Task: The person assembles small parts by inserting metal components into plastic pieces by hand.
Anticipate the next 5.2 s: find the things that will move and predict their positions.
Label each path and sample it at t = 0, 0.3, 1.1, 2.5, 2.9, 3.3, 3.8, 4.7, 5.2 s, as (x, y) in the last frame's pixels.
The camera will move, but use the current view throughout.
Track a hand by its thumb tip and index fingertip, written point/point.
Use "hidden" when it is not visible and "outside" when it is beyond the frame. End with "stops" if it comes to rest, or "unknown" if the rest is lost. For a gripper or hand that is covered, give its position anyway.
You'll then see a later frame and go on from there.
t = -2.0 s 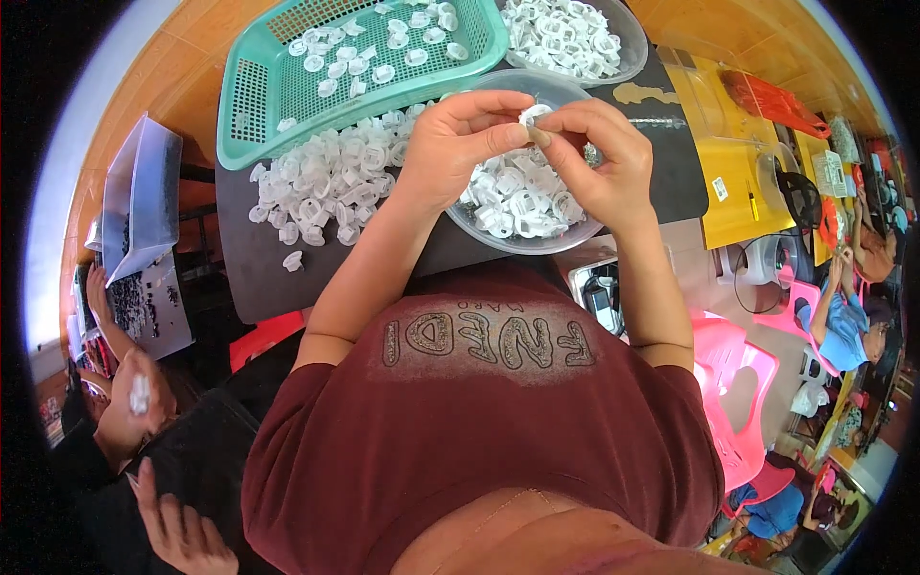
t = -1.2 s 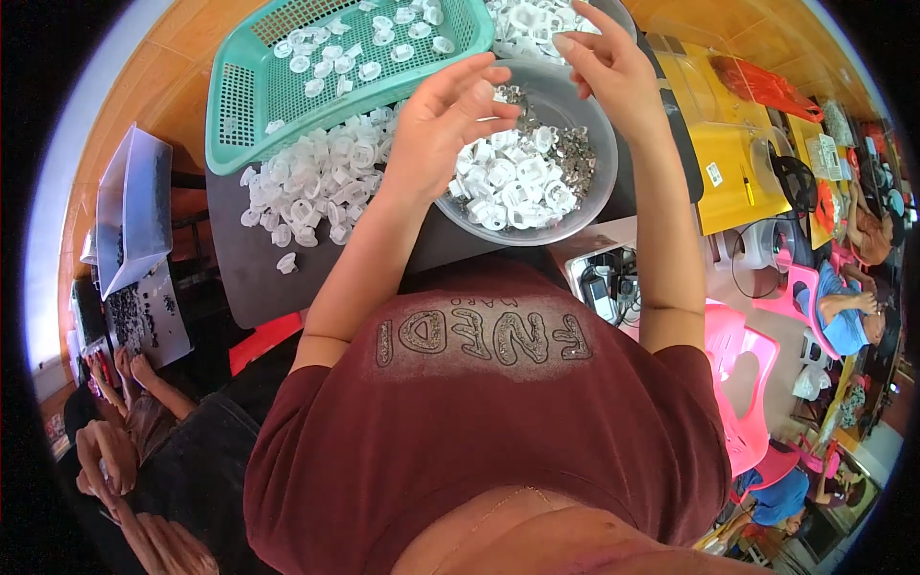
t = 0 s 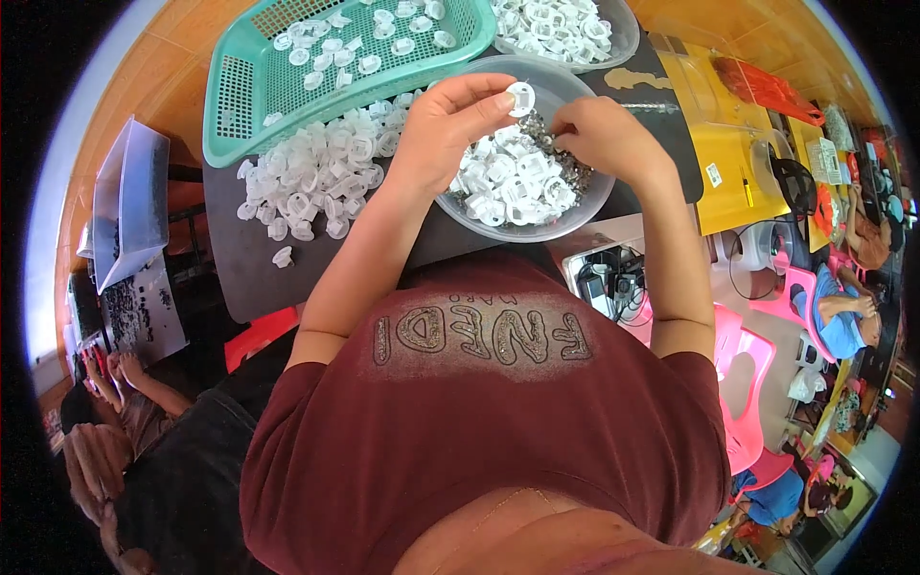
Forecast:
white round plastic piece: (519, 99) (518, 98) (506, 84) (529, 98) (528, 99) (525, 97) (529, 108) hidden hidden
small metal clip: hidden hidden (542, 93) (526, 109) (526, 112) (522, 106) hidden hidden hidden
left hand: (504, 99)/(511, 86) (503, 96)/(510, 82) (480, 81)/(505, 71) (511, 107)/(520, 84) (513, 113)/(520, 87) (512, 115)/(517, 86) (509, 111)/(526, 93) (479, 81)/(497, 72) (508, 105)/(514, 81)
right hand: (566, 133)/(560, 123) (566, 130)/(562, 120) (551, 99)/(549, 86) (549, 119)/(537, 103) (547, 119)/(539, 102) (538, 116)/(537, 102) (530, 113)/(535, 97) (522, 129)/(526, 121) (541, 112)/(530, 97)

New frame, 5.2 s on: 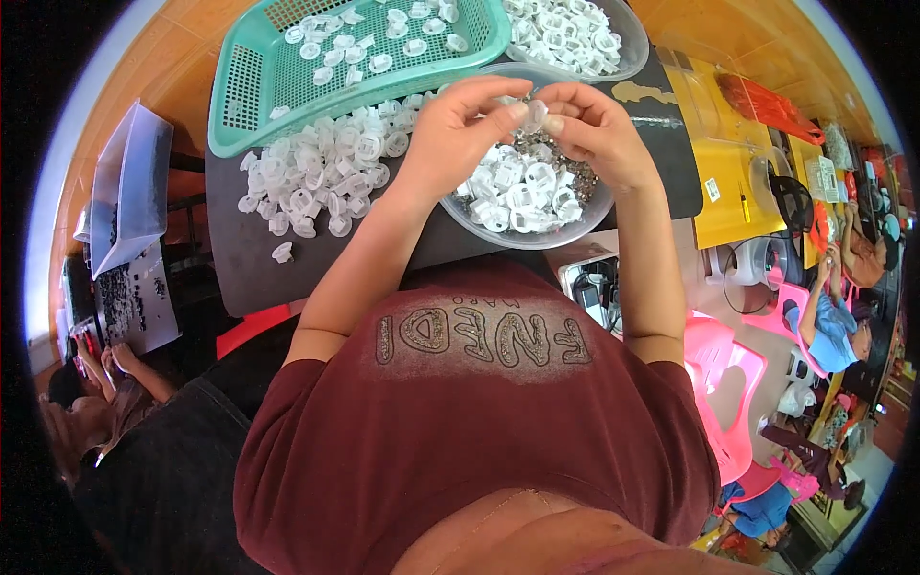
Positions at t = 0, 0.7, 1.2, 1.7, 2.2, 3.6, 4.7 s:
white round plastic piece: (532, 115) (524, 102) (530, 110) (511, 94) (507, 93) (523, 106) (540, 113)
left hand: (519, 112)/(526, 89) (520, 105)/(527, 91) (524, 111)/(535, 93) (498, 88)/(513, 78) (492, 87)/(509, 77) (514, 100)/(528, 91) (519, 108)/(534, 98)
right hand: (550, 121)/(540, 105) (544, 111)/(542, 91) (551, 106)/(543, 99) (566, 102)/(565, 101) (555, 103)/(553, 100) (549, 131)/(544, 118) (551, 130)/(550, 120)

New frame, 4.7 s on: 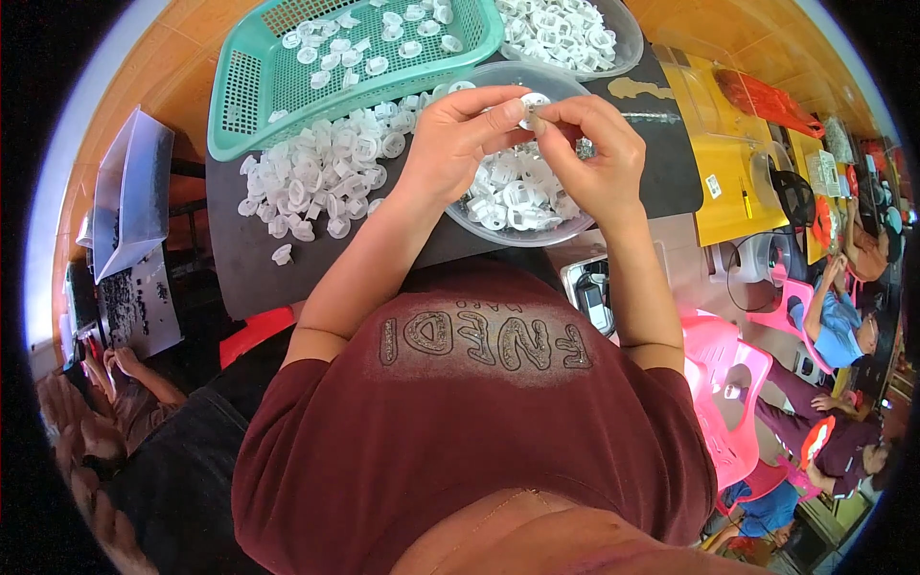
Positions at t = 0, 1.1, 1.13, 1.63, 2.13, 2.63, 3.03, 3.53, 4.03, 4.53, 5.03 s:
white round plastic piece: hidden hidden hidden hidden hidden (499, 98) (523, 96) (509, 91) (526, 99) (509, 80) (513, 84)
left hand: (511, 105)/(527, 95) (516, 119)/(524, 100) (517, 121)/(526, 102) (511, 117)/(527, 105) (474, 74)/(490, 58) (453, 70)/(475, 61) (512, 106)/(511, 77) (480, 74)/(513, 96) (502, 91)/(524, 82) (489, 86)/(503, 67) (495, 88)/(511, 72)
right hand: (544, 126)/(543, 116) (543, 124)/(550, 112) (546, 123)/(553, 109) (545, 122)/(542, 106) (575, 79)/(571, 68) (517, 102)/(512, 92) (540, 84)/(533, 90) (550, 101)/(537, 95) (546, 99)/(542, 98) (560, 103)/(556, 103) (557, 107)/(557, 107)

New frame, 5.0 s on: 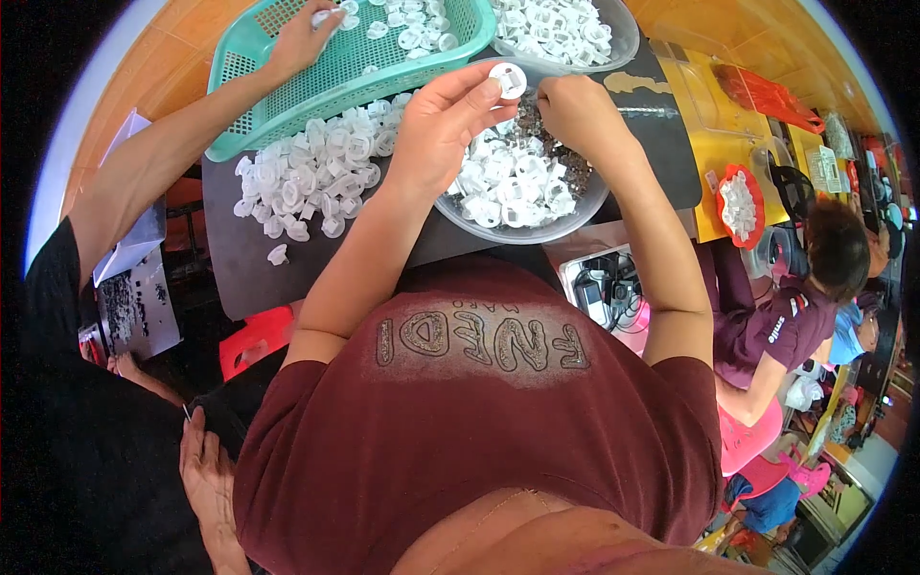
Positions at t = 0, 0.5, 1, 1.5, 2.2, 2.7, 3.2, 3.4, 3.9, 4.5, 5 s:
white round plastic piece: (506, 81) (504, 78) (506, 80) (530, 102) (527, 105) (537, 119) (541, 86) hidden hidden hidden hidden
white round plastic piece: hidden hidden hidden hidden hidden hidden hidden hidden (506, 118) (495, 78) (493, 77)
small metal clip: hidden hidden (518, 103) (536, 119) (529, 116) hidden hidden hidden hidden hidden hidden
left hand: (488, 84)/(504, 68) (484, 81)/(499, 64) (479, 84)/(496, 66) (512, 109)/(526, 88) (515, 118)/(527, 96) (520, 125)/(533, 105) (504, 93)/(515, 70) (467, 68)/(486, 55) (460, 69)/(482, 63) (482, 80)/(493, 57) (477, 79)/(491, 56)
right hand: (552, 103)/(553, 103) (515, 111)/(511, 94) (534, 106)/(535, 94) (555, 122)/(546, 107) (536, 125)/(544, 114) (546, 124)/(550, 104) (549, 81)/(548, 67) (581, 27)/(590, 6) (519, 117)/(524, 111) (568, 69)/(566, 65) (540, 99)/(542, 94)

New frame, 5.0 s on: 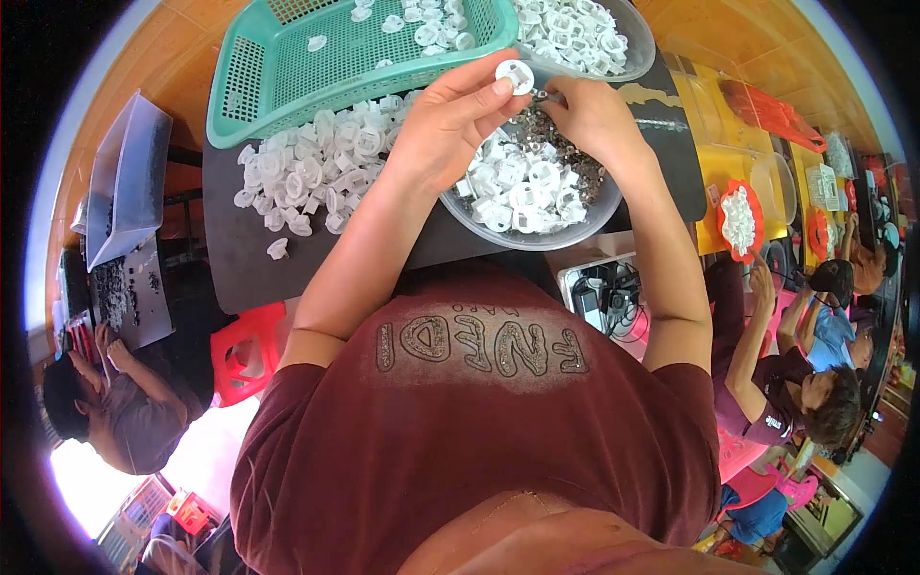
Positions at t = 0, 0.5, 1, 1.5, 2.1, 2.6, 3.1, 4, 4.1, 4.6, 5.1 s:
white round plastic piece: (513, 78) (520, 81) (539, 99) (543, 108) (556, 87) hidden hidden hidden hidden hidden hidden
white round plastic piece: hidden hidden hidden hidden hidden hidden (535, 97) (508, 69) (512, 72) (516, 75) (522, 78)
small metal clip: hidden hidden hidden hidden hidden hidden hidden hidden hidden (527, 93) (526, 118)
left hand: (497, 78)/(511, 56) (503, 84)/(519, 62) (528, 117)/(539, 80) (540, 130)/(548, 91) (534, 106)/(532, 63) (466, 59)/(486, 42) (517, 93)/(519, 74) (494, 69)/(501, 49) (496, 71)/(508, 50) (497, 73)/(518, 63) (500, 73)/(523, 63)
right hand: (554, 103)/(556, 99) (566, 106)/(568, 97) (564, 119)/(563, 106) (553, 127)/(555, 112) (565, 88)/(565, 80) (528, 101)/(518, 76) (539, 99)/(530, 103) (548, 93)/(548, 86) (548, 94)/(550, 89) (540, 106)/(538, 94) (554, 125)/(537, 113)

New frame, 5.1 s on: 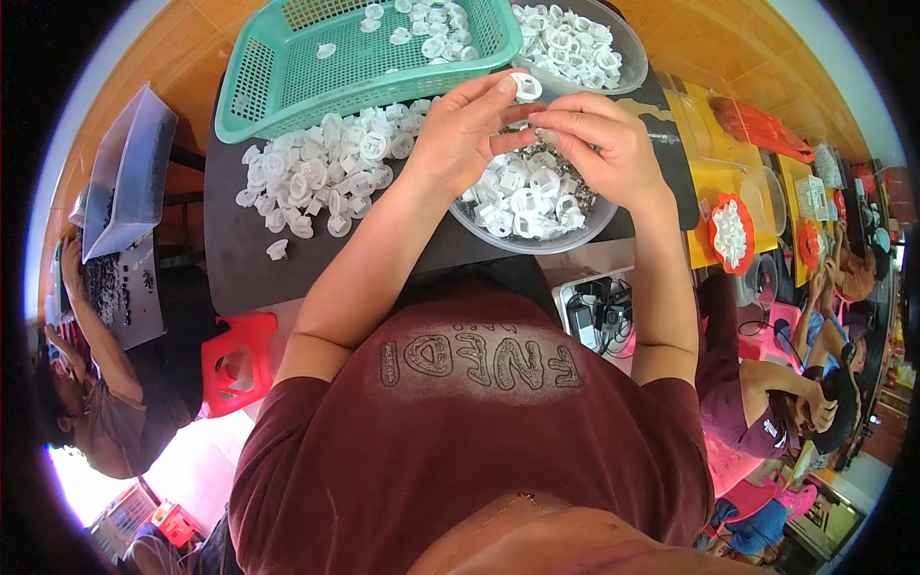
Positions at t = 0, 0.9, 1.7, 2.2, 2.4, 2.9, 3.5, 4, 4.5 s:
white round plastic piece: (525, 88) (543, 100) (553, 108) (549, 112) (549, 115) hidden hidden hidden hidden
white round plastic piece: hidden hidden hidden hidden hidden hidden (517, 115) (528, 104) (542, 104)
small metal clip: (529, 125) (553, 116) (554, 115) (552, 114) hidden hidden hidden hidden hidden
left hand: (505, 82)/(526, 75) (526, 102)/(542, 82) (540, 126)/(550, 98) (529, 112)/(551, 94) (530, 117)/(552, 99) (489, 68)/(508, 53) (473, 66)/(499, 63) (520, 96)/(527, 84) (525, 101)/(534, 91)
right hand: (555, 132)/(540, 120) (569, 129)/(574, 110) (559, 127)/(561, 115) (568, 116)/(565, 99) (559, 122)/(561, 100) (602, 51)/(601, 35) (527, 119)/(527, 112) (560, 100)/(546, 97) (561, 97)/(554, 98)

